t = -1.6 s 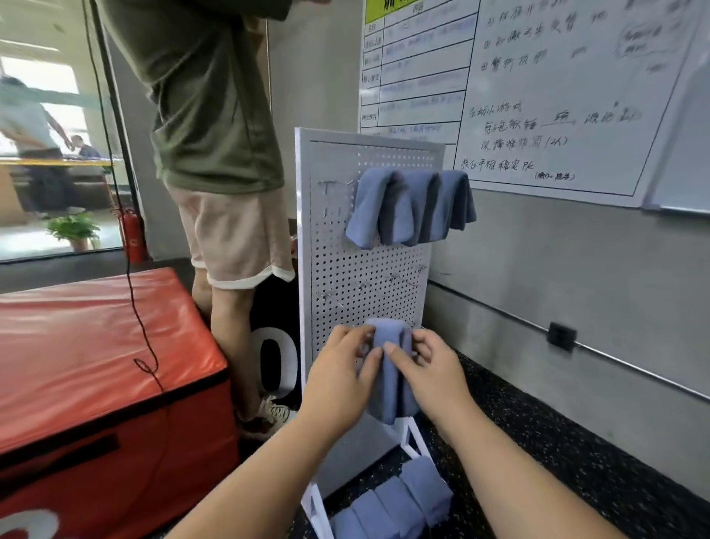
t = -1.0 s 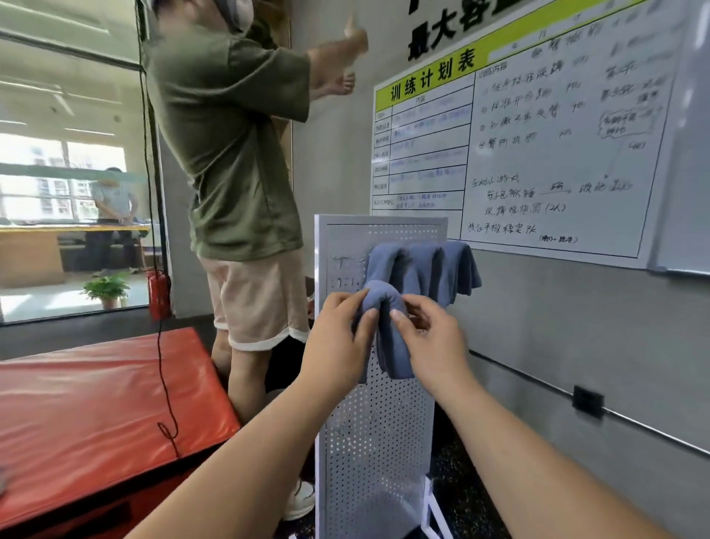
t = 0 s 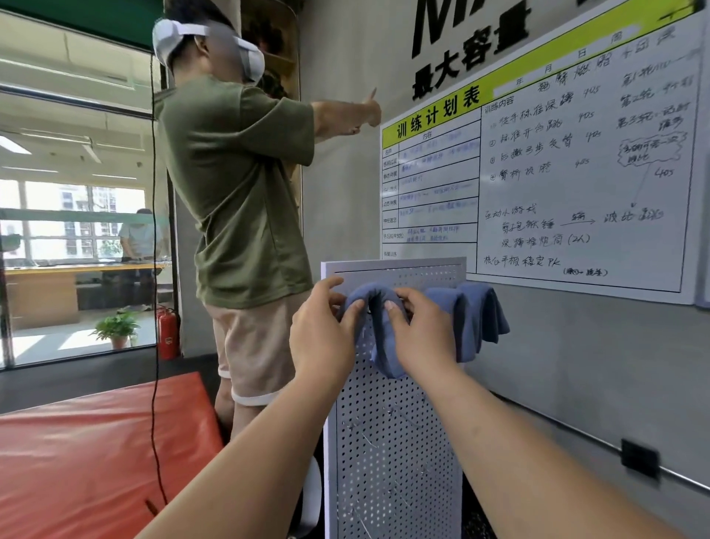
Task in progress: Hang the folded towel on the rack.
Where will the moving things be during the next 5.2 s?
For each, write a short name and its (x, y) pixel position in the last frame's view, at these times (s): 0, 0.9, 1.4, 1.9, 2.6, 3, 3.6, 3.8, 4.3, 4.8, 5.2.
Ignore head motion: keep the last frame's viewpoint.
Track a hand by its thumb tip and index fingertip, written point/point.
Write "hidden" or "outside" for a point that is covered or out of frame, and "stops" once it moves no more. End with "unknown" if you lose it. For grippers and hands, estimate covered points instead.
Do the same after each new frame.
blue folded towel: (375, 322) (368, 334) (367, 334) (359, 346) stops
left hand: (357, 297)/(340, 279) (357, 316)/(342, 301) (363, 341)/(345, 322) (400, 455)/(376, 428) outside outside outside outside outside outside outside
right hand: (392, 300)/(394, 290) (386, 314)/(385, 303) (386, 338)/(395, 319) (426, 440)/(438, 413) outside outside outside outside outside outside outside

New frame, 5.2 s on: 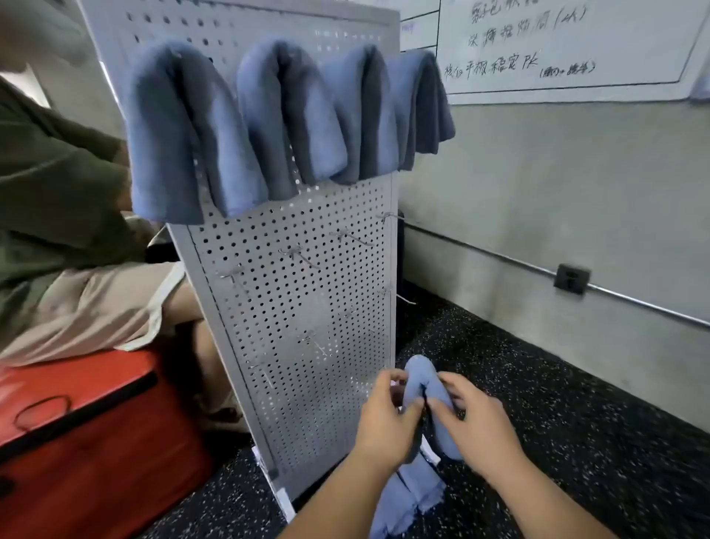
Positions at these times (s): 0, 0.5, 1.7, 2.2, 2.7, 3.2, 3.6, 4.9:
blue folded towel: (427, 402) (435, 302) (419, 239) (404, 250) (406, 251) (405, 239) stops
left hand: (420, 397)/(414, 382) (420, 285)/(411, 262) (409, 208)/(399, 210) (412, 222)/(397, 224) (414, 218)/(396, 224) (425, 231)/(403, 217) (403, 362)/(386, 347) (405, 461)/(387, 443)
right hand: (429, 401)/(430, 376) (441, 288)/(445, 266) (443, 219)/(435, 216) (426, 232)/(421, 230) (425, 234)/(422, 240) (437, 257)/(440, 255) (422, 373)/(427, 366) (407, 499)/(418, 464)

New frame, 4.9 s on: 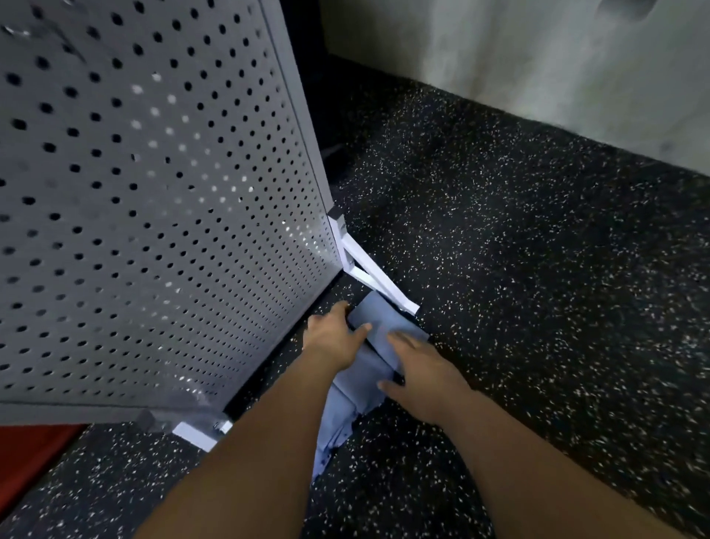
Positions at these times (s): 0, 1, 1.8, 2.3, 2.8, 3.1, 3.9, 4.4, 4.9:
blue folded towel: (386, 326) (402, 316) hidden hidden hidden hidden outside outside outside
left hand: (371, 324)/(344, 304) (412, 328)/(387, 306) unknown
right hand: (379, 377)/(390, 326) (405, 332)/(419, 315) unknown

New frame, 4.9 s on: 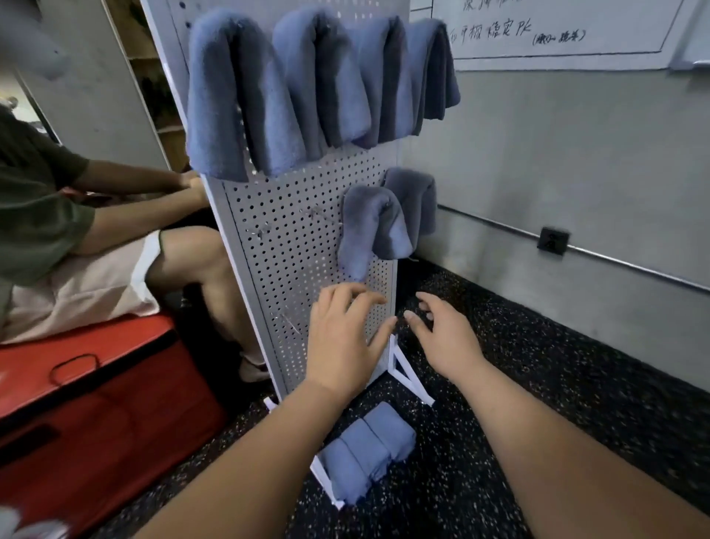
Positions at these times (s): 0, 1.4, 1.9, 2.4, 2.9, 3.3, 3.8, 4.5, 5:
blue folded towel: (390, 430) (387, 422) (395, 423) (403, 415) (402, 382) (393, 321) (373, 258) (349, 231) (343, 245)
left hand: (391, 316)/(378, 301) (383, 426)/(368, 405) (393, 423)/(384, 422) (407, 422)/(397, 410) (398, 372)/(390, 354) (383, 310)/(376, 294) (351, 232)/(342, 217) (314, 196)/(309, 188) (328, 212)/(319, 204)
right hand: (407, 311)/(417, 293) (387, 437)/(396, 414) (393, 438)/(404, 414) (402, 414)/(407, 405) (402, 368)/(402, 364) (394, 313)/(392, 307) (383, 236)/(380, 235) (360, 200)/(359, 201) (353, 216)/(356, 210)

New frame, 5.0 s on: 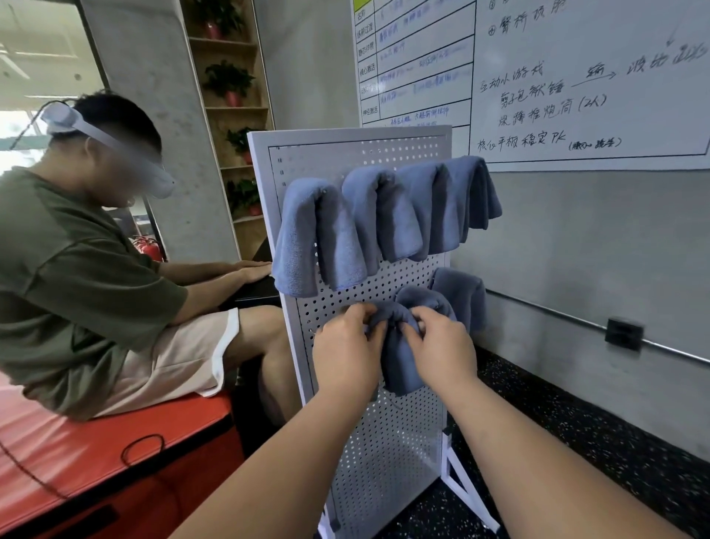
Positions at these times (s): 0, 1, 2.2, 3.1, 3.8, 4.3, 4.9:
blue folded towel: outside outside outside outside outside (435, 524) (391, 462)
left hand: (383, 318)/(374, 310) (374, 365)/(363, 345) outside outside (441, 527)/(424, 526) (427, 513)/(418, 494) (373, 455)/(369, 430)
right hand: (405, 320)/(407, 313) (406, 368)/(426, 346) outside outside outside/(442, 517) (429, 525)/(434, 488) (390, 466)/(395, 441)

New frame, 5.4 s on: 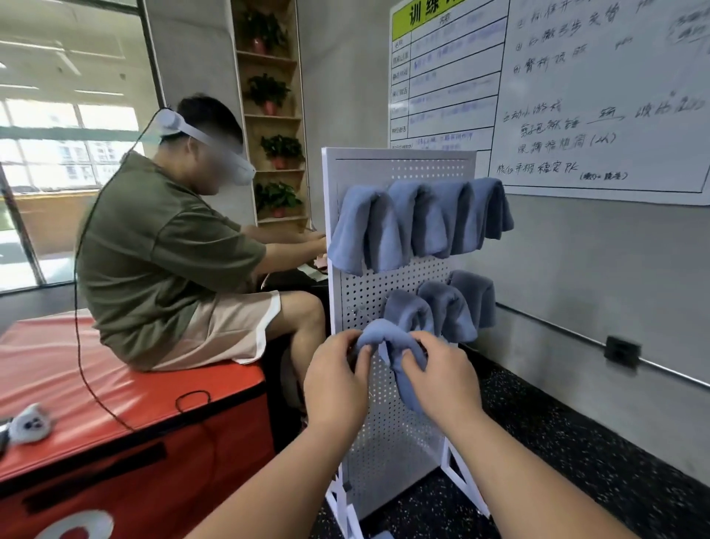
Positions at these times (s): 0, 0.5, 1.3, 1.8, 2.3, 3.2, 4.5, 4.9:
blue folded towel: (392, 356) (380, 327) (372, 333) (368, 336) (362, 348) stops
blue folded towel: outside outside outside outside outside outside (424, 517) (441, 468)
left hand: (368, 341)/(365, 335) (360, 306)/(355, 299) (370, 327)/(363, 314) (362, 354)/(347, 333) (371, 452)/(350, 429) outside/(390, 519) (410, 519)/(418, 494) (431, 456)/(420, 444)
right hand: (406, 350)/(406, 349) (397, 312)/(395, 310) (388, 333)/(394, 335) (392, 347)/(403, 343) (417, 451)/(425, 436) outside (423, 520)/(424, 501) (438, 462)/(445, 458)

